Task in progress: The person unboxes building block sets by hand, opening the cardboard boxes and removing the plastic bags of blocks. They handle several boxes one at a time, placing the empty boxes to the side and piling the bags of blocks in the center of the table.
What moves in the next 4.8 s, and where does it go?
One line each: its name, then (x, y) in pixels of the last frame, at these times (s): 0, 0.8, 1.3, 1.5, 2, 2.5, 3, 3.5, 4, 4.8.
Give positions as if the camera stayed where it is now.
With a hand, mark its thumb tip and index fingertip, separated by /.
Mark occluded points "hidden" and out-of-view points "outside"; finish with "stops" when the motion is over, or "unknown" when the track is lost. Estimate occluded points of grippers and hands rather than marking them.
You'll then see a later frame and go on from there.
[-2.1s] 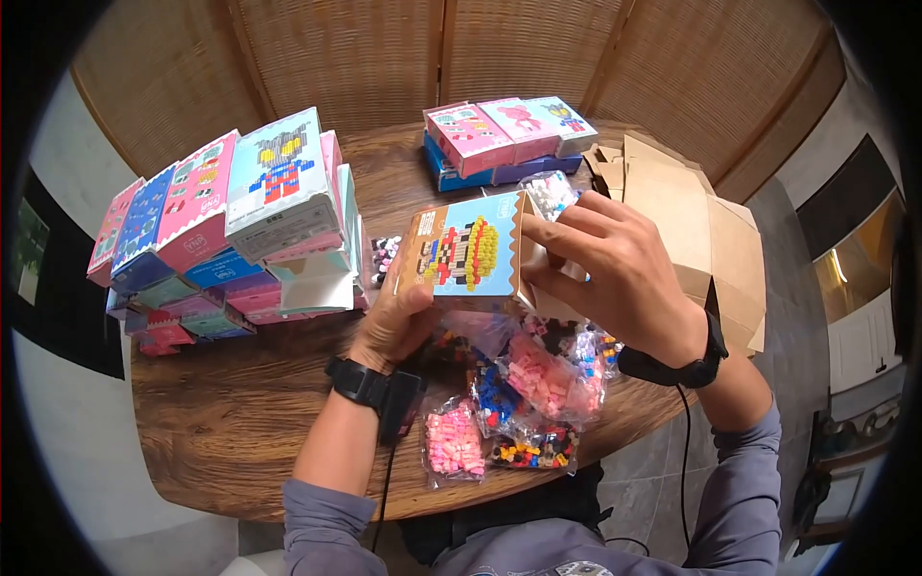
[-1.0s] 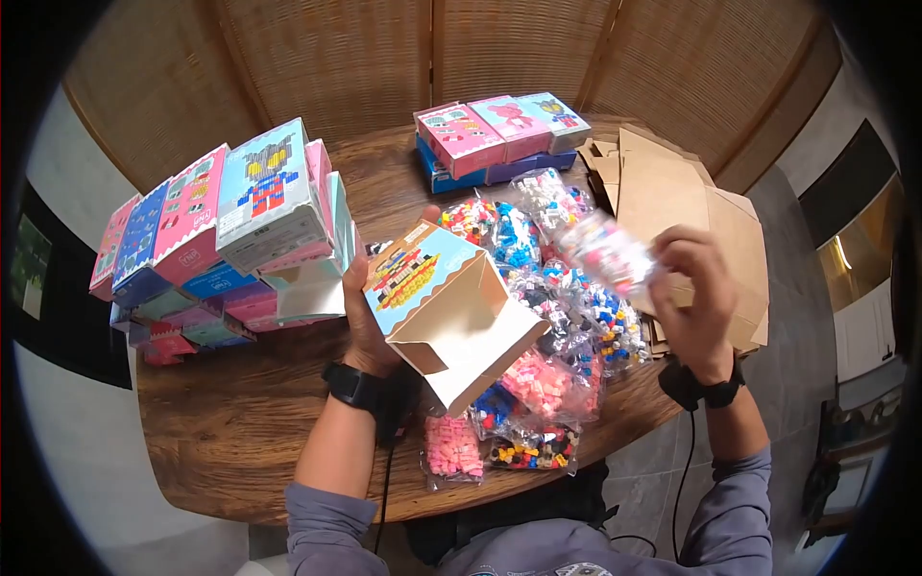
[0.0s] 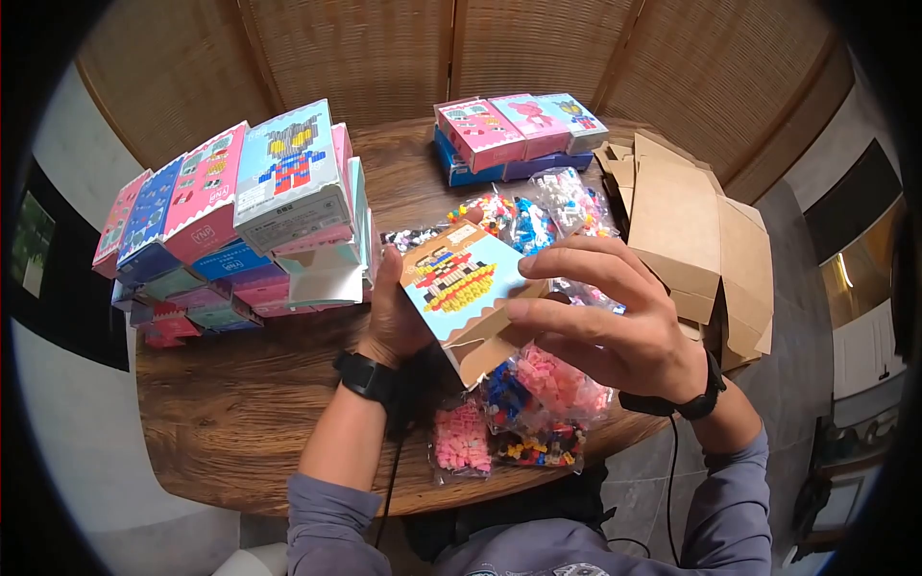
brown and light-blue block set box: (468, 298) (472, 293) (475, 287) (487, 251) (372, 111) (278, 139) (276, 139) (272, 129) stops
left hand: (375, 240)/(474, 223) (380, 240)/(476, 229) (373, 249)/(469, 226) (354, 231)/(465, 217) (385, 219)/(476, 222) (397, 220)/(476, 220) (402, 222)/(474, 233) (406, 225)/(471, 229) stops
right hand: (540, 339)/(513, 307) (528, 311)/(507, 266) (527, 278)/(514, 247) (563, 235)/(540, 225) (454, 112)/(429, 129) (286, 124)/(341, 151) (327, 223)/(279, 95) (308, 192)/(307, 79) outside outside

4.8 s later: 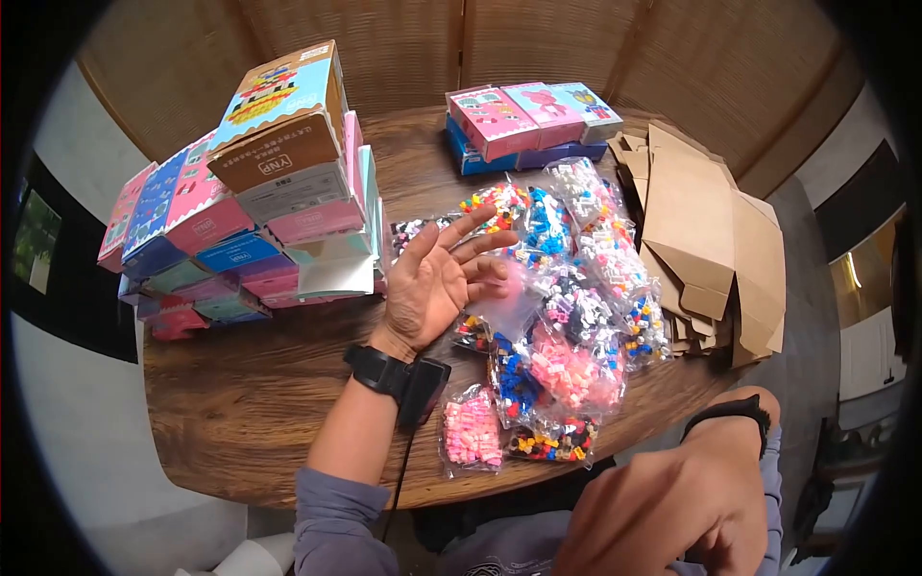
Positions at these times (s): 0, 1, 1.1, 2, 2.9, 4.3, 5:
bright pink box with scalloped trim: (490, 121) (490, 121) (490, 121) (468, 112) (478, 242) (459, 328) (461, 335)
left hand: (422, 216)/(490, 212) (423, 216)/(494, 213) (423, 216)/(494, 213) (424, 216)/(494, 211) (414, 224)/(480, 207) (409, 226)/(489, 236) (408, 227)/(495, 248)
right hand: outside (496, 167)/(471, 89) (500, 174)/(466, 96) (485, 146)/(465, 121) (511, 319)/(469, 273) (462, 257)/(465, 255) (467, 272)/(471, 284)

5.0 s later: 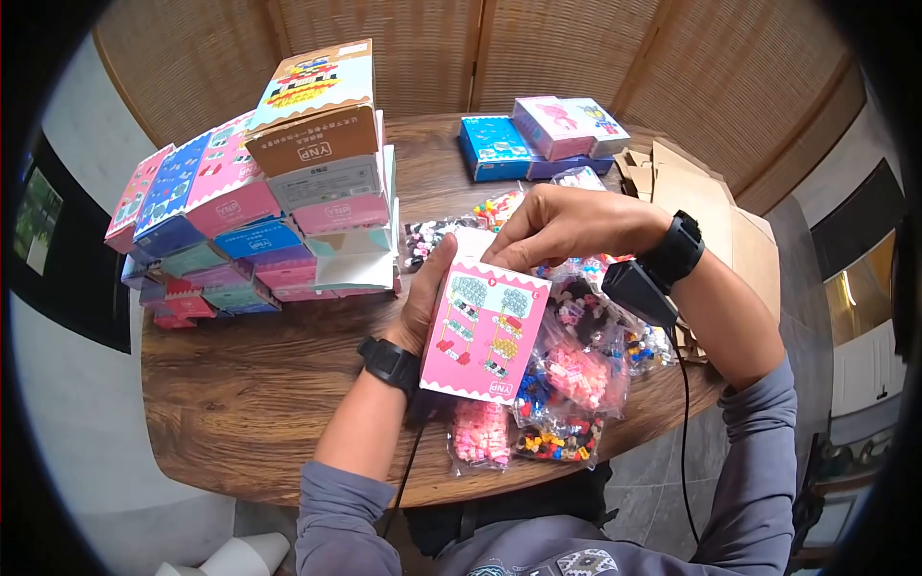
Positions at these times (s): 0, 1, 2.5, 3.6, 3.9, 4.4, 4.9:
left hand: (432, 225)/(509, 251) (436, 227)/(513, 237) (415, 230)/(514, 243) (409, 227)/(509, 248) (405, 227)/(505, 243) (404, 221)/(512, 239) (424, 225)/(522, 246)
right hand: (492, 269)/(491, 282) (480, 269)/(468, 276) (564, 242)/(555, 221) (518, 265)/(494, 240) (530, 249)/(503, 232) (515, 267)/(491, 247) (512, 294)/(490, 254)

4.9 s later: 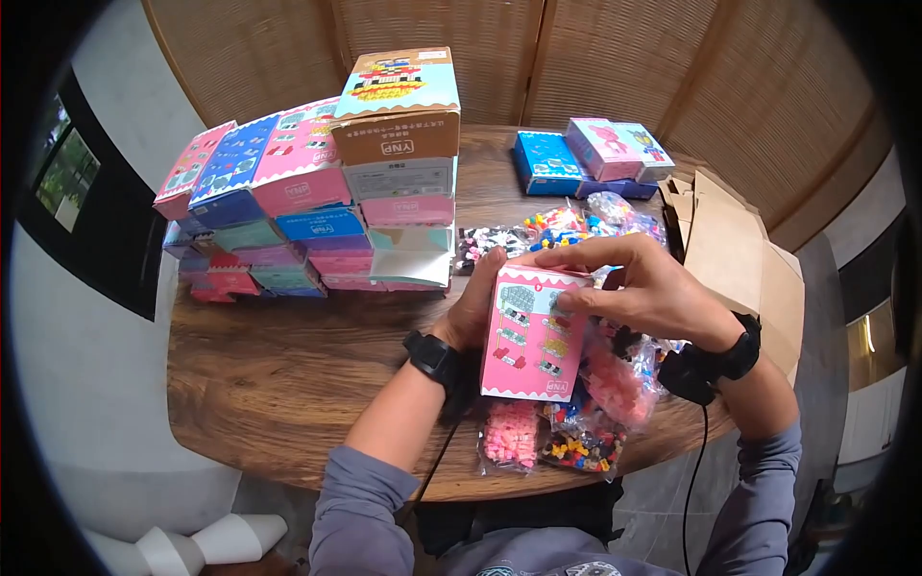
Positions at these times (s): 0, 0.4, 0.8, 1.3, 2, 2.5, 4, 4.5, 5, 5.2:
bright pink box with scalloped trim: (536, 331) (582, 265) (593, 266) (586, 264) (559, 274) (142, 289) hidden hidden hidden hidden
left hand: (489, 230)/(571, 260) (495, 241)/(561, 235) (535, 278)/(568, 226) (534, 269)/(562, 236) (510, 253)/(550, 250) (128, 317)/(153, 264) (135, 216)/(152, 214) (162, 283)/(219, 273) (548, 247)/(565, 263) (531, 250)/(550, 258)
right hand: (565, 301)/(547, 264) (625, 223)/(610, 198) (642, 237)/(637, 203) (708, 282)/(701, 252) (716, 382)/(700, 385) (705, 385)/(689, 390) (697, 385)/(684, 389) (696, 386)/(684, 390) (697, 386)/(687, 388) (727, 383)/(714, 387)

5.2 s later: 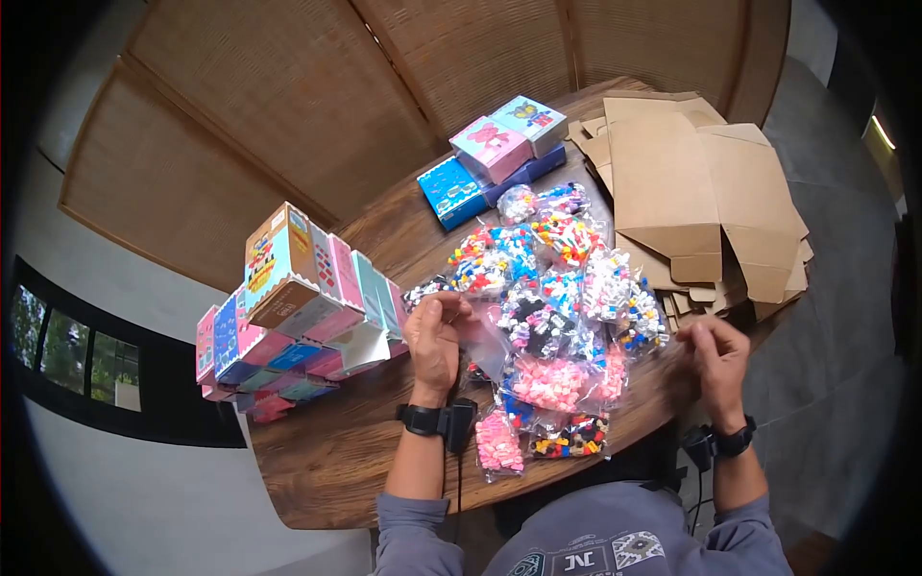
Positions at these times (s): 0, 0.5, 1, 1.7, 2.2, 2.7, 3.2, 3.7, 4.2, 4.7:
pale pink box with bear picture: (490, 148) (490, 148) (474, 146) (476, 164) (463, 202) (469, 310) (472, 305) (457, 311) stops
left hand: (431, 303)/(453, 298) (434, 302)/(453, 296) (439, 303)/(455, 294) (438, 304)/(455, 295) (414, 307)/(427, 269) (421, 336)/(440, 267) (407, 322)/(438, 269) (401, 320)/(437, 271) (392, 311)/(436, 269) (395, 307)/(432, 270)
right hand: (695, 326)/(682, 336) (503, 157)/(513, 138) (477, 184)/(487, 147) (481, 193)/(496, 147) (469, 215)/(486, 164) (501, 349)/(492, 277) (527, 317)/(474, 268) (493, 310)/(485, 290) (500, 334)/(474, 319) (498, 339)/(490, 326)

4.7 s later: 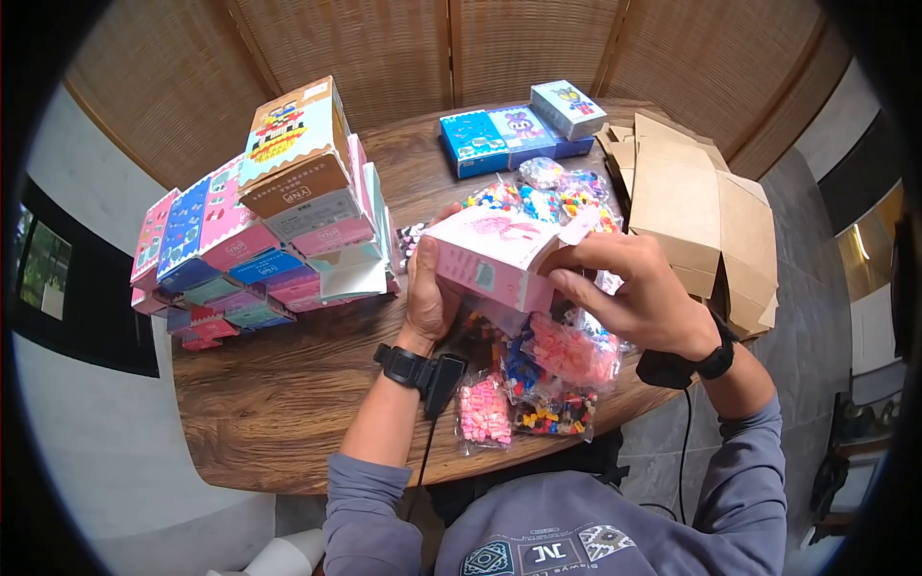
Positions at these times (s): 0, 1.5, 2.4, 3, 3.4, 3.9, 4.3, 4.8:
pale pink box with bear picture: (493, 253) (486, 249) (456, 252) (477, 257) (461, 252) (454, 244) (456, 241) (460, 234)
bag of blue and white blocks: hidden hidden (607, 279) (610, 260) hidden hidden hidden hidden
left hand: (421, 233)/(458, 208) (417, 231)/(460, 209) (405, 236)/(449, 212) (395, 231)/(456, 211) (393, 230)/(462, 215) (398, 228)/(467, 214) stops
right hand: (561, 288)/(555, 273) (562, 262)/(560, 245) (630, 321)/(636, 313) (583, 275)/(569, 202) (499, 281)/(455, 237) (505, 266)/(446, 230) (510, 264)/(445, 230) (511, 246)/(454, 215)

